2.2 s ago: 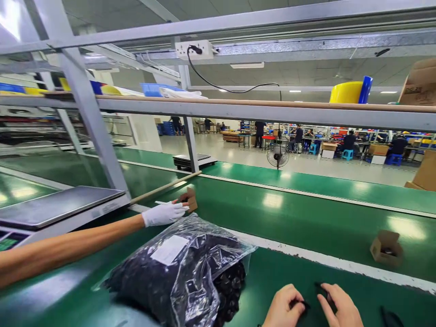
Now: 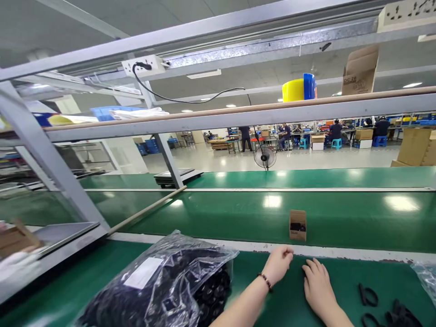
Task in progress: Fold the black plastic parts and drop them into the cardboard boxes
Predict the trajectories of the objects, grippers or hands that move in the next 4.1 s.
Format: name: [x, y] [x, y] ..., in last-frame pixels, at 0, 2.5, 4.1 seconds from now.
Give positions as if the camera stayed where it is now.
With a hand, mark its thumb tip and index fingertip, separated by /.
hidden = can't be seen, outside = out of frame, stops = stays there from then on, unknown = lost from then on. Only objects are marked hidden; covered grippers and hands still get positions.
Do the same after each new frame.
left hand: [290, 255]/[295, 254] [288, 306]/[289, 306] [284, 303]/[284, 307]
right hand: [310, 278]/[303, 267] [287, 301]/[291, 311] [306, 288]/[304, 289]

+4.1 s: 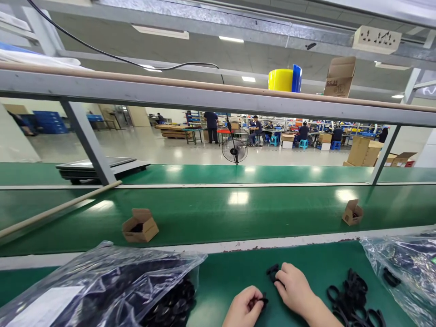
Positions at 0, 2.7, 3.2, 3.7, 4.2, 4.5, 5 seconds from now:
black plastic ring clamp: [273, 272] [291, 219] hidden hidden hidden hidden hidden
small black plastic clip: [264, 301] hidden [275, 218] hidden hidden hidden hidden
small black plastic clip: hidden hidden hidden hidden outside outside [277, 319]
right hand: [281, 282]/[279, 284] [292, 229]/[288, 215] [285, 274]/[280, 257] [288, 269]/[282, 257] [291, 271]/[286, 266] stops

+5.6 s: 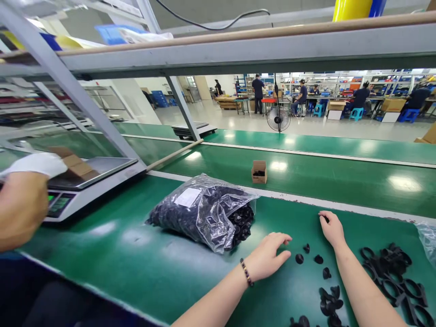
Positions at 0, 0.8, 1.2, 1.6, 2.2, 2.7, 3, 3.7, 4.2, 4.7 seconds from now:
small black plastic clip: hidden [297, 287] [283, 291] [281, 259] [279, 258] [279, 243] [292, 213] [297, 217] [298, 218] [326, 189]
black plastic ring clamp: hidden hidden hidden hidden hidden [392, 246] [338, 237] [357, 183] [341, 187] hidden
left hand: [289, 257]/[294, 245] [297, 293]/[297, 295] [278, 292]/[288, 293] [276, 258]/[282, 257] [277, 261]/[281, 260] [278, 244]/[282, 244] [290, 215]/[293, 218] [292, 217]/[299, 217] [293, 215]/[297, 219] [323, 189]/[324, 193]
right hand: [323, 218]/[319, 215] [327, 234]/[322, 232] [326, 234]/[321, 233] [325, 233]/[320, 232] [366, 236]/[360, 233] [385, 248]/[385, 250] [342, 244]/[343, 248] [362, 187]/[355, 186] [346, 195]/[338, 186] [313, 229]/[307, 220]

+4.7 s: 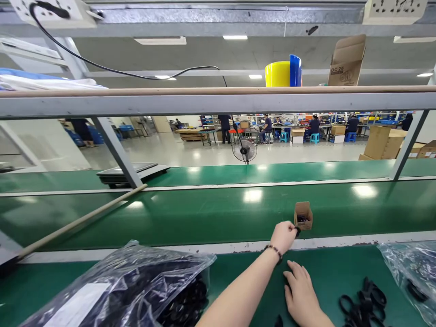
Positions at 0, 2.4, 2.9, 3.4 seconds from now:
right hand: [291, 290]/[283, 277] [314, 287]/[314, 285] [318, 292]/[325, 304] [296, 245]/[295, 249]

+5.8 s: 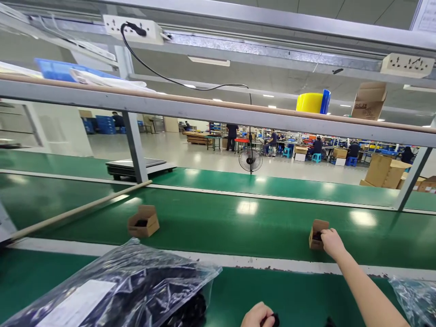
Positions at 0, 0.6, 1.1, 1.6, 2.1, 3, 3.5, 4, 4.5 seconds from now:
right hand: [327, 240]/[321, 241] [319, 257]/[313, 241] [313, 306]/[304, 288] [322, 308]/[313, 295] [346, 311]/[344, 319] outside [335, 323]/outside outside outside

